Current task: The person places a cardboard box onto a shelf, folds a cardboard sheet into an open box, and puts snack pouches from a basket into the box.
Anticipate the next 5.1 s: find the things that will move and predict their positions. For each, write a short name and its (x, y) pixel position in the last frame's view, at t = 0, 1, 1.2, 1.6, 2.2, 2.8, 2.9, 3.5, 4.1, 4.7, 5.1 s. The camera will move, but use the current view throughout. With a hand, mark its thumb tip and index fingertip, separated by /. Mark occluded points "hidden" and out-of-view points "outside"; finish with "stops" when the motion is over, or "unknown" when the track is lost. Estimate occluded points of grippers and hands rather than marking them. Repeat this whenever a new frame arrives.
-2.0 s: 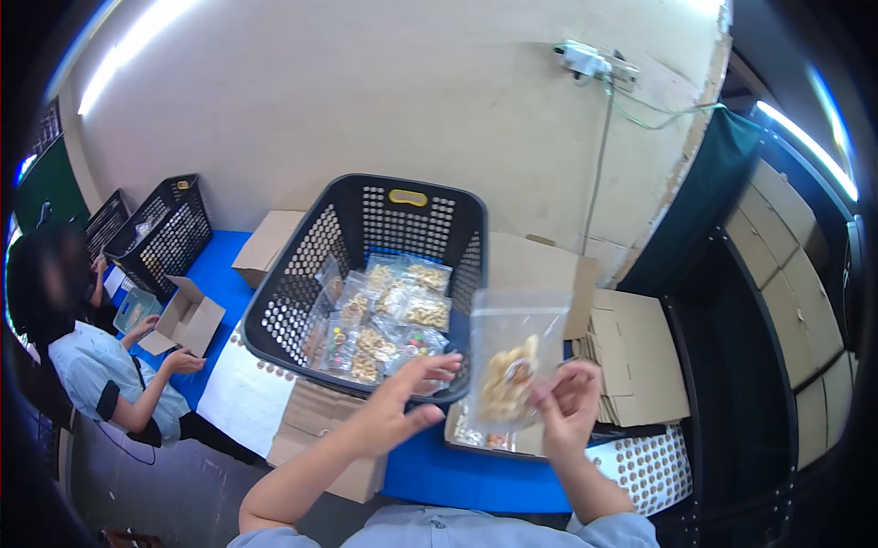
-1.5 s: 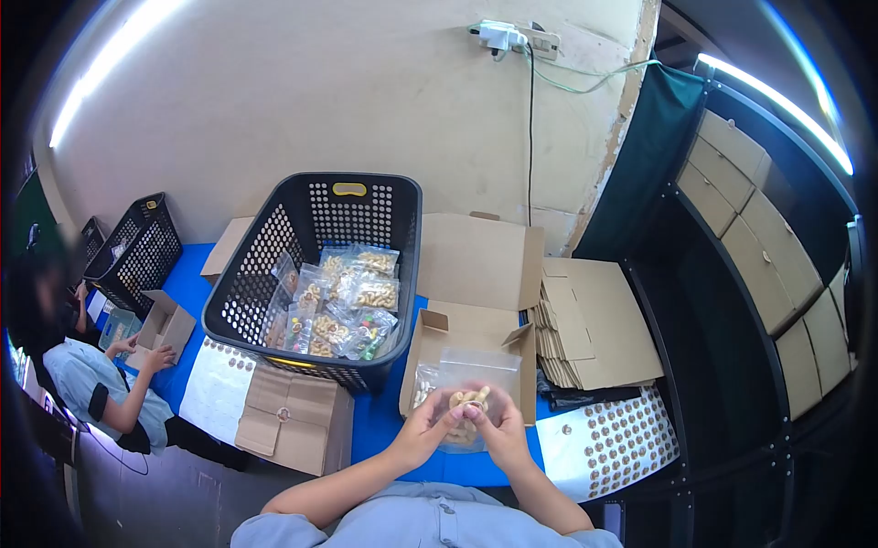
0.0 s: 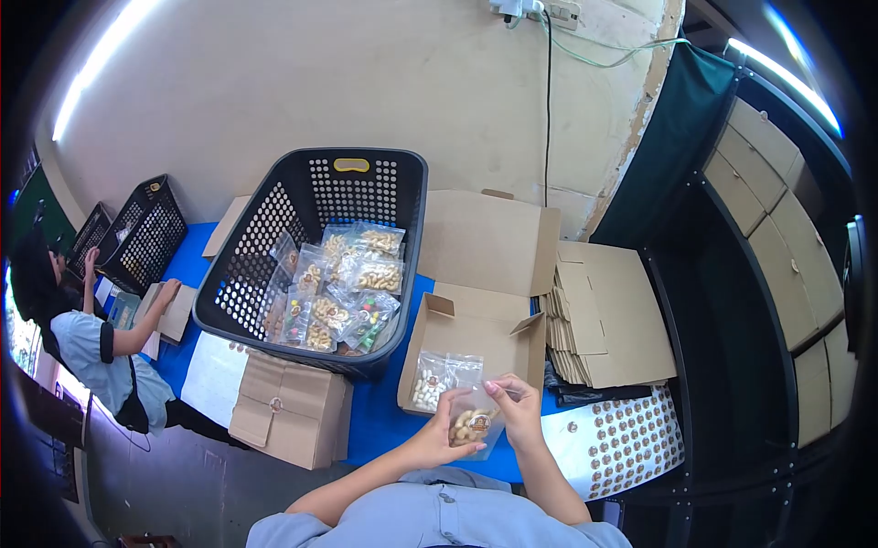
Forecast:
clear pouch of small golden snacks: (472, 423) (443, 424) (443, 431) (478, 385) (467, 433) (454, 426) (457, 424) (457, 432) (450, 410) (460, 409) (465, 428)
left hand: (481, 434)/(468, 396) (450, 414)/(458, 398) (441, 410)/(454, 398) (449, 415)/(446, 377) (454, 410)/(467, 395) (447, 402)/(450, 395) (449, 403)/(450, 393) (464, 416)/(463, 400) (462, 417)/(451, 381) (443, 404)/(443, 383) (458, 408)/(466, 400)
right hand: (486, 390)/(481, 385) (451, 403)/(465, 380) (458, 405)/(455, 397) (491, 389)/(483, 375) (482, 391)/(479, 388) (470, 401)/(465, 392) (470, 398)/(466, 391) (478, 402)/(473, 406) (465, 406)/(460, 386) (488, 381)/(479, 378) (467, 399)/(475, 378)

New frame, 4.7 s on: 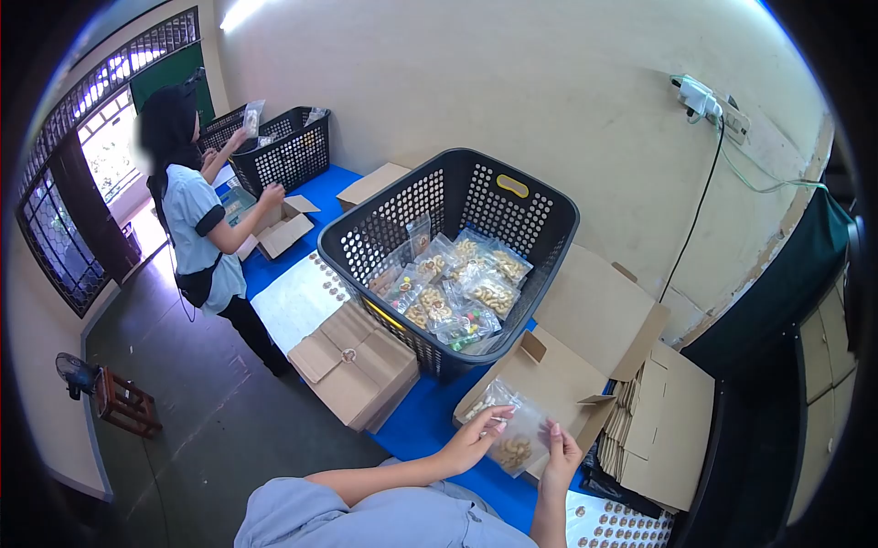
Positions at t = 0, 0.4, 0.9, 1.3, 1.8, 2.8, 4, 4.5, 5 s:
clear pouch of small golden snacks: (517, 441) (514, 459) (521, 448) (564, 436) (535, 443) (546, 430) stops
clear pouch of plump pale yellow snacks: hidden hidden hidden hidden hidden hidden (484, 213) (501, 418) (516, 424)
left hand: (505, 429)/(512, 413) (517, 439)/(525, 437) (518, 448)/(526, 431) (499, 433)/(512, 419) (451, 363)/(463, 355) (410, 328)/(402, 319) (466, 214)/(469, 209) (484, 422)/(505, 408) (514, 418)/(517, 405)
right hand: (552, 429)/(544, 423) (528, 435)/(544, 421) (555, 431)/(545, 423) (573, 434)/(572, 429) (537, 450)/(576, 429) (487, 309)/(490, 307) (515, 256)/(510, 239) (511, 413)/(500, 399) (523, 425)/(522, 412)

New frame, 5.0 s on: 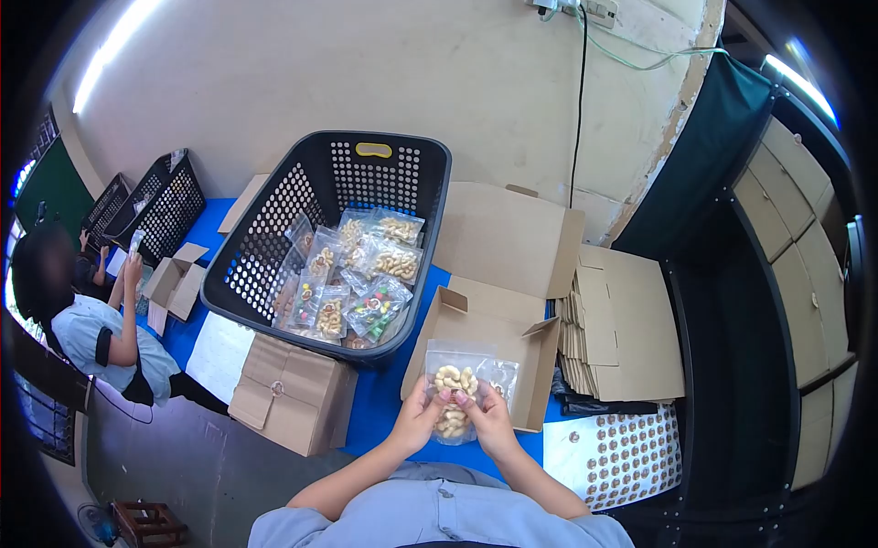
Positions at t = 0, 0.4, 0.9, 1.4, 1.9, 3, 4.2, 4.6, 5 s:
clear pouch of plump pale yellow snacks: (454, 396) (456, 406) (432, 416) (430, 420) (435, 432) (458, 413) (470, 425) (452, 405) (461, 410)
left hand: (448, 392)/(447, 376) (460, 416)/(453, 382) (450, 432)/(435, 388) (438, 419)/(433, 390) (445, 421)/(442, 403) (456, 426)/(461, 405) (446, 398)/(464, 370) (457, 404)/(458, 384) (469, 427)/(460, 389)
right hand: (460, 395)/(456, 380) (473, 391)/(461, 380) (445, 407)/(446, 385) (449, 409)/(449, 387) (462, 408)/(458, 408) (461, 408)/(472, 389) (511, 373)/(495, 371) (472, 396)/(474, 374) (476, 398)/(474, 383)

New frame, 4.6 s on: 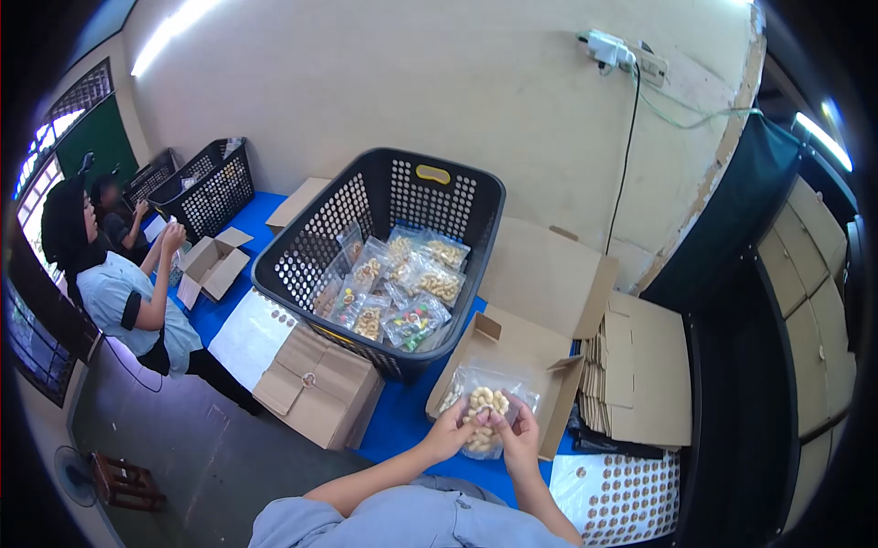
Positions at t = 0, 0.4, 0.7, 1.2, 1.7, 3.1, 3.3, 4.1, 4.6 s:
clear pouch of plump pale yellow snacks: (484, 415) (492, 422) (499, 435) (564, 401) (538, 412) stops
left hand: (486, 417)/(488, 400) (495, 438)/(491, 404) (497, 447)/(496, 413) (466, 397)/(476, 389) (502, 433)/(506, 423) (451, 250)/(450, 233) (393, 267)/(392, 254) (365, 344)/(369, 298) (348, 353)/(383, 323)
right hand: (501, 411)/(506, 392) (506, 413)/(505, 400) (521, 417)/(517, 417) (585, 379)/(574, 385) (522, 427)/(533, 406) (481, 304)/(482, 297) (428, 277)/(427, 270) (425, 320)/(431, 312) (422, 317)/(431, 310)

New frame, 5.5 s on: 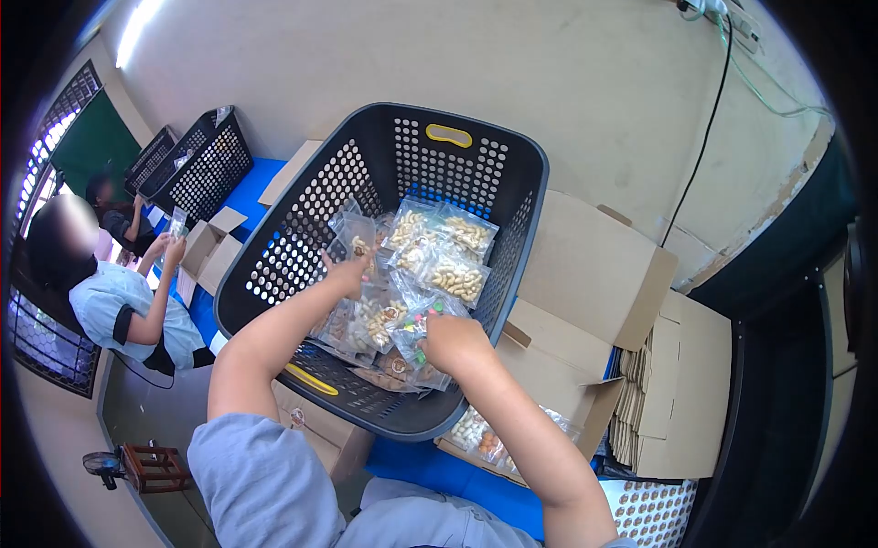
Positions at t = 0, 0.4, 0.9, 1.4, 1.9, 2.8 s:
clear pouch of oblong white snacks: hidden hidden (433, 306) (561, 489) (517, 494) (495, 524)
clear pouch of multicolored candies: hidden (336, 283) (335, 215) (327, 371) stops
left hand: (353, 304)/(371, 248) (343, 248)/(366, 180) (360, 316)/(338, 224) (530, 529)/(555, 461) (518, 486)/(527, 469) (495, 499)/(492, 503)
right hand: (424, 344)/(437, 334) (437, 331)/(437, 311) (418, 328)/(435, 292) (566, 499)/(595, 453) (541, 494)/(535, 470) (521, 508)/(508, 493)

